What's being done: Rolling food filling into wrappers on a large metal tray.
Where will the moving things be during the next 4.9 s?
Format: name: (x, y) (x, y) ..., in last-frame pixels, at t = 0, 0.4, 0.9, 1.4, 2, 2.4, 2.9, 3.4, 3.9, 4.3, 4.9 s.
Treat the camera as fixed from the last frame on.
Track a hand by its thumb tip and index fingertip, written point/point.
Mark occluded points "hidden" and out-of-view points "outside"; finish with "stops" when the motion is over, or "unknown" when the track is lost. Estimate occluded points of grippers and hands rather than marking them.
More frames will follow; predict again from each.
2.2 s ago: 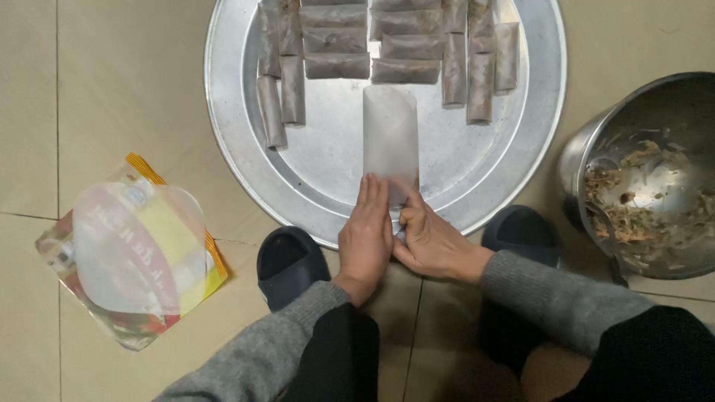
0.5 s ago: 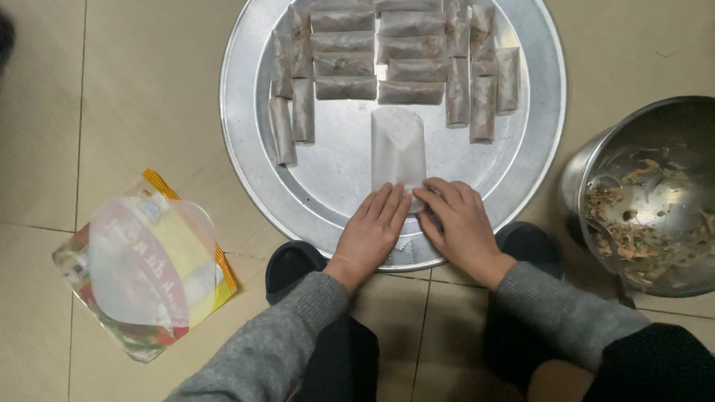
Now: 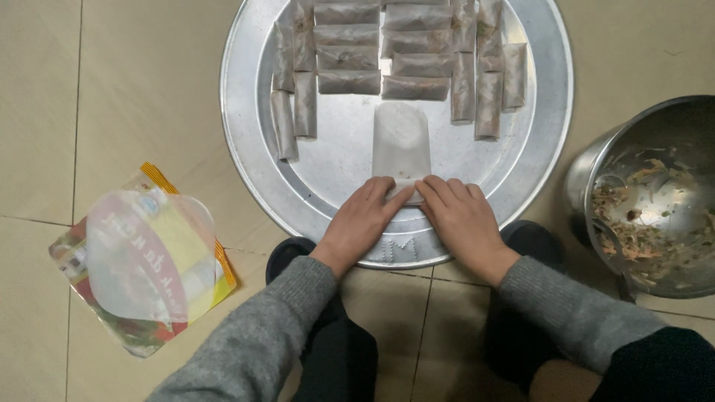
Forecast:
rice paper spring roll: (402, 173) (401, 174) (401, 165) (398, 187) (396, 182) (394, 171) (393, 166) (392, 164) (386, 158) (389, 147) (395, 148)
left hand: (390, 205)/(410, 186) (390, 192)/(389, 181) (392, 172)/(388, 168) (388, 210)/(387, 189) (381, 198)/(379, 188) (374, 175)/(370, 177) (375, 179)/(377, 171) (375, 175)/(378, 157) (366, 167)/(371, 156) (370, 153)/(368, 147) (372, 144)/(380, 129)
right hand: (421, 201)/(418, 182) (422, 185)/(418, 181) (422, 171)/(423, 167) (422, 198)/(418, 185) (422, 186)/(417, 177) (419, 170)/(421, 162) (417, 179)/(404, 166) (414, 168)/(402, 155) (414, 160)/(404, 151) (414, 142)/(409, 115) (418, 216)/(411, 195)

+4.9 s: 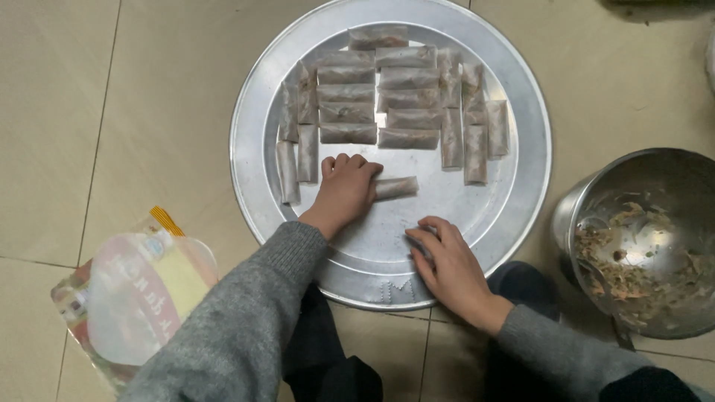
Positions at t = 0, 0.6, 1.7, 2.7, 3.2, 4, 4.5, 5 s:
rice paper spring roll: (391, 189) (404, 211) (407, 207) (349, 139) stops
left hand: (370, 184)/(378, 169) (393, 211)/(392, 196) (400, 223)/(392, 214) (331, 151)/(331, 135) (680, 363)/(622, 310) (256, 257)/(252, 238) (218, 302)/(191, 284) (223, 243)/(199, 250)
right hand: (415, 252)/(407, 231) (416, 261)/(404, 227) (420, 252)/(407, 214) (422, 258)/(417, 233) (421, 256)/(419, 229) (458, 253)/(456, 225) (448, 252)/(445, 228) (447, 250)/(443, 226)

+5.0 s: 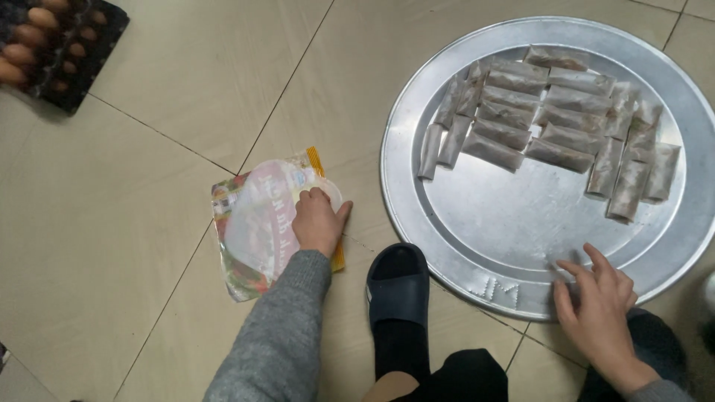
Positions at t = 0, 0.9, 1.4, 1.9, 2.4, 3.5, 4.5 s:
translucent rice paper sheet: (276, 217) (195, 249) (462, 185) (553, 273) (557, 283) (509, 203) (509, 203)
left hand: (346, 204)/(326, 204) (148, 263)/(154, 261) (460, 287)/(478, 270) (480, 244)/(448, 213) (484, 266)/(490, 261) (492, 298)/(477, 285) outside
right hand: (559, 292)/(561, 266) (561, 292)/(563, 270) (596, 251)/(514, 247) (611, 286)/(589, 280) (662, 313)/(617, 295) outside outside

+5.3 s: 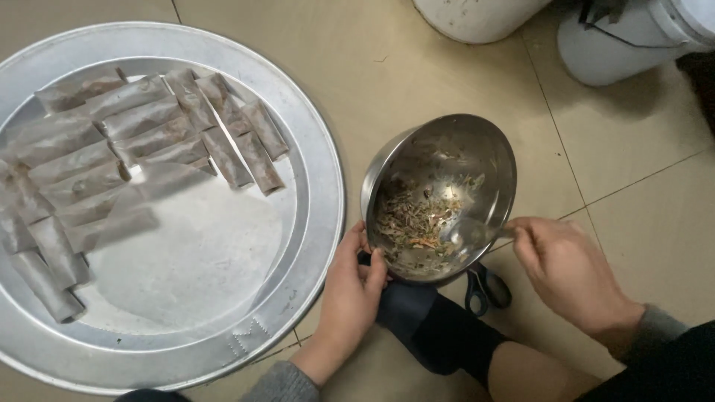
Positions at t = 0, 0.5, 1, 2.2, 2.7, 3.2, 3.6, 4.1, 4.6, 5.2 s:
steel bowl of filling: (440, 200) (423, 188) (406, 189) (415, 190) (415, 196) (417, 185) (422, 189) (424, 184) (426, 185) (430, 187)
metal spoon: (489, 232) (437, 243) (447, 246) (399, 246) (403, 214) (391, 179) (397, 167) (419, 163) (412, 170) (403, 175)
left hand: (379, 259)/(366, 225) (378, 267)/(373, 265) (377, 280)/(377, 278) (389, 283)/(383, 272) (382, 276)/(378, 264) (367, 246)/(364, 241) (368, 248)/(365, 241) (367, 243)/(365, 246) (366, 242)/(363, 244) (362, 231)/(362, 230)
right hand: (517, 239)/(508, 237) (487, 281)/(471, 247) (494, 286)/(475, 261) (446, 269)/(429, 251) (442, 226)/(429, 218) (423, 176)/(412, 173) (431, 161)/(420, 154) (449, 155)/(441, 156) (450, 151)/(439, 155) (450, 176)/(432, 164)

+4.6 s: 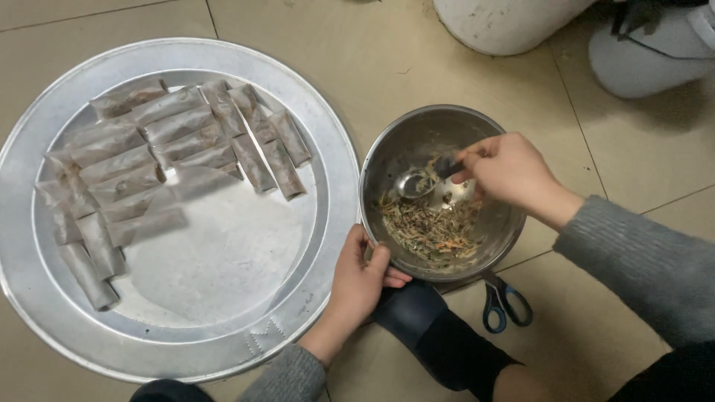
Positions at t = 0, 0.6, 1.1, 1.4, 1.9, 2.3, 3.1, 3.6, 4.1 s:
steel bowl of filling: (442, 193) (447, 194) (450, 189) (452, 187) (452, 188) (468, 198) stops
metal spoon: (431, 176) (422, 181) (468, 179) (463, 128) (516, 200) (533, 198) (500, 217) (477, 168) (499, 164)
left hand: (381, 246)/(379, 247) (378, 234)/(378, 233) (386, 228)/(381, 230) (387, 229)/(383, 228) (392, 240)/(386, 235) (413, 259)/(407, 245) (416, 266)/(401, 270) (405, 258)/(395, 224) (406, 260)/(389, 220)
right hand: (471, 159)/(459, 163) (471, 183)/(453, 171) (525, 198)/(510, 179) (521, 145)/(504, 128) (564, 210)/(551, 201) (595, 210)/(581, 204) (529, 215)/(513, 213) (517, 202)/(511, 213) (535, 205)/(521, 214)

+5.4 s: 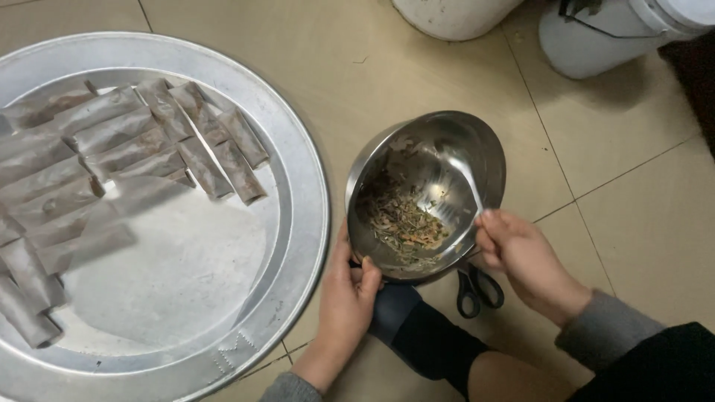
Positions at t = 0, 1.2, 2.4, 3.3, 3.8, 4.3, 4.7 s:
steel bowl of filling: (426, 197) (429, 200) (435, 205) (438, 201) (439, 207) (429, 197) (426, 193)
metal spoon: (464, 176) (425, 166) (433, 201) (446, 213) (437, 168) (408, 216) (420, 226)
left hand: (370, 266)/(351, 221) (362, 259)/(345, 214) (361, 259)/(351, 214) (365, 259)/(356, 212) (362, 258)/(355, 217) (362, 252)/(358, 243) (363, 252)/(361, 238)
right hand: (490, 216)/(479, 234) (457, 182)/(456, 214) (466, 198)/(457, 216) (470, 207)/(462, 220) (471, 182)/(471, 201) (447, 205)/(454, 226) (453, 221)/(454, 242)

